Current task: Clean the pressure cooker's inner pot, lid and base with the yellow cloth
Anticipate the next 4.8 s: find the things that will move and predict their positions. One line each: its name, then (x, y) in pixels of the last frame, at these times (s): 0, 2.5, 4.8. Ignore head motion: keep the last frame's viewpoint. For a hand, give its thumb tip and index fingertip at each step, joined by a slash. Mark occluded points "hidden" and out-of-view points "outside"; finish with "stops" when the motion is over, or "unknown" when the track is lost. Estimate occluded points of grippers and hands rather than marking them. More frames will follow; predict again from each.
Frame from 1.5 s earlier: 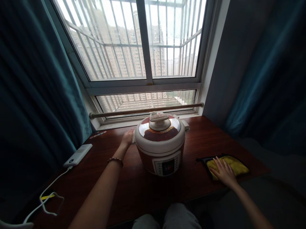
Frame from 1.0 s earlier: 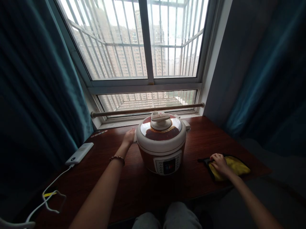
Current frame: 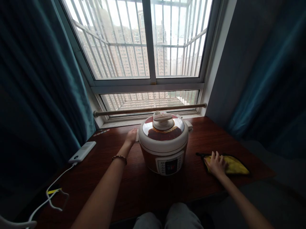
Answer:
red and white pressure cooker: (164, 144) (187, 130) (204, 134)
left hand: (137, 127)/(140, 131) (163, 120)/(165, 122) (155, 146)/(156, 148)

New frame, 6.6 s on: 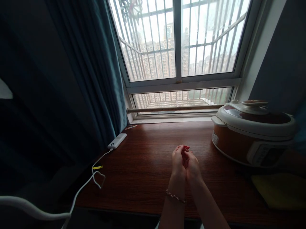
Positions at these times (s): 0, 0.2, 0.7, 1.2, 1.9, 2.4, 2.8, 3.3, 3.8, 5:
left hand: (185, 147)/(185, 148) (184, 147)/(185, 148) (185, 148)/(185, 149) (185, 147)/(186, 149) (184, 148)/(184, 149) (184, 148)/(185, 149) (185, 148)/(185, 149) (184, 148)/(185, 149) (189, 149)/(191, 152) (201, 173)/(195, 169)
right hand: (183, 152)/(183, 149) (182, 152)/(183, 149) (182, 152)/(183, 150) (183, 151)/(183, 150) (181, 152)/(182, 151) (181, 152)/(182, 151) (182, 152)/(182, 150) (182, 152)/(182, 150) (187, 153)/(186, 151) (213, 166)/(214, 168)

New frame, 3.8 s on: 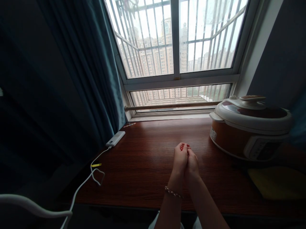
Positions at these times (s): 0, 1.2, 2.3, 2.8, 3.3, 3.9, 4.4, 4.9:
yellow cloth with black trim: (279, 183) (279, 183) hidden (119, 181) (118, 155) (199, 132) (187, 144) (131, 171)
left hand: (187, 144)/(189, 147) (199, 168)/(193, 164) unknown
right hand: (185, 148)/(184, 147) (210, 161)/(212, 163) (185, 149)/(184, 150) (184, 150)/(182, 151) (183, 150)/(181, 152) (182, 149)/(180, 151) (181, 150)/(178, 152) (179, 152)/(176, 155)

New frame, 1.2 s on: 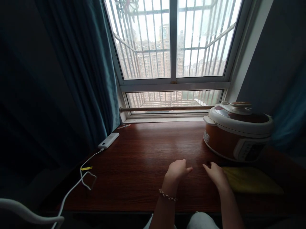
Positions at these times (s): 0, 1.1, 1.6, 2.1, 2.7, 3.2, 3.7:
yellow cloth with black trim: (249, 180) hidden (111, 184) (110, 159) (194, 137) (180, 149) (121, 176)
right hand: (203, 162)/(205, 165) (180, 151)/(179, 152) (179, 151)/(177, 153) (178, 151)/(176, 153) (178, 150)/(175, 153) (177, 152)/(174, 154) (174, 154)/(172, 156)

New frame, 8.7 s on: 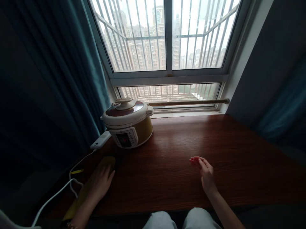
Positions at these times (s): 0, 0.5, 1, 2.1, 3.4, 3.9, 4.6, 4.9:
yellow cloth with black trim: (95, 185) (115, 184) (114, 188) stops
left hand: (113, 172)/(111, 165) (135, 174)/(131, 166) (177, 146)/(177, 139) (184, 154)/(187, 158) stops
right hand: (199, 160)/(195, 159) (201, 169)/(198, 169) (175, 143)/(171, 138) (175, 157)/(171, 160) stops

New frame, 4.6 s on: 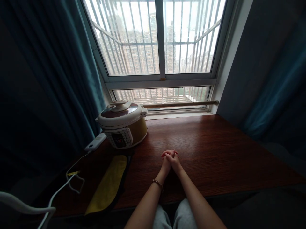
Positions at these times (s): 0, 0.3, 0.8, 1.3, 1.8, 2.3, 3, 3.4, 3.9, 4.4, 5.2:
left hand: (175, 151)/(177, 154) (174, 151)/(177, 154) (174, 151)/(177, 155) (174, 150)/(177, 154) (175, 150)/(177, 155) (174, 150)/(177, 154) (174, 150)/(177, 154) (175, 150)/(177, 154) (174, 150)/(177, 154) (175, 150)/(177, 155) (174, 150)/(176, 148)
right hand: (166, 153)/(162, 156) (166, 154)/(163, 156) (166, 154)/(162, 156) (166, 154)/(163, 156) (166, 154)/(163, 156) (165, 154)/(163, 156) (165, 154)/(163, 156) (165, 154)/(163, 156) (165, 153)/(163, 156) (166, 154)/(163, 156) (166, 153)/(163, 150)

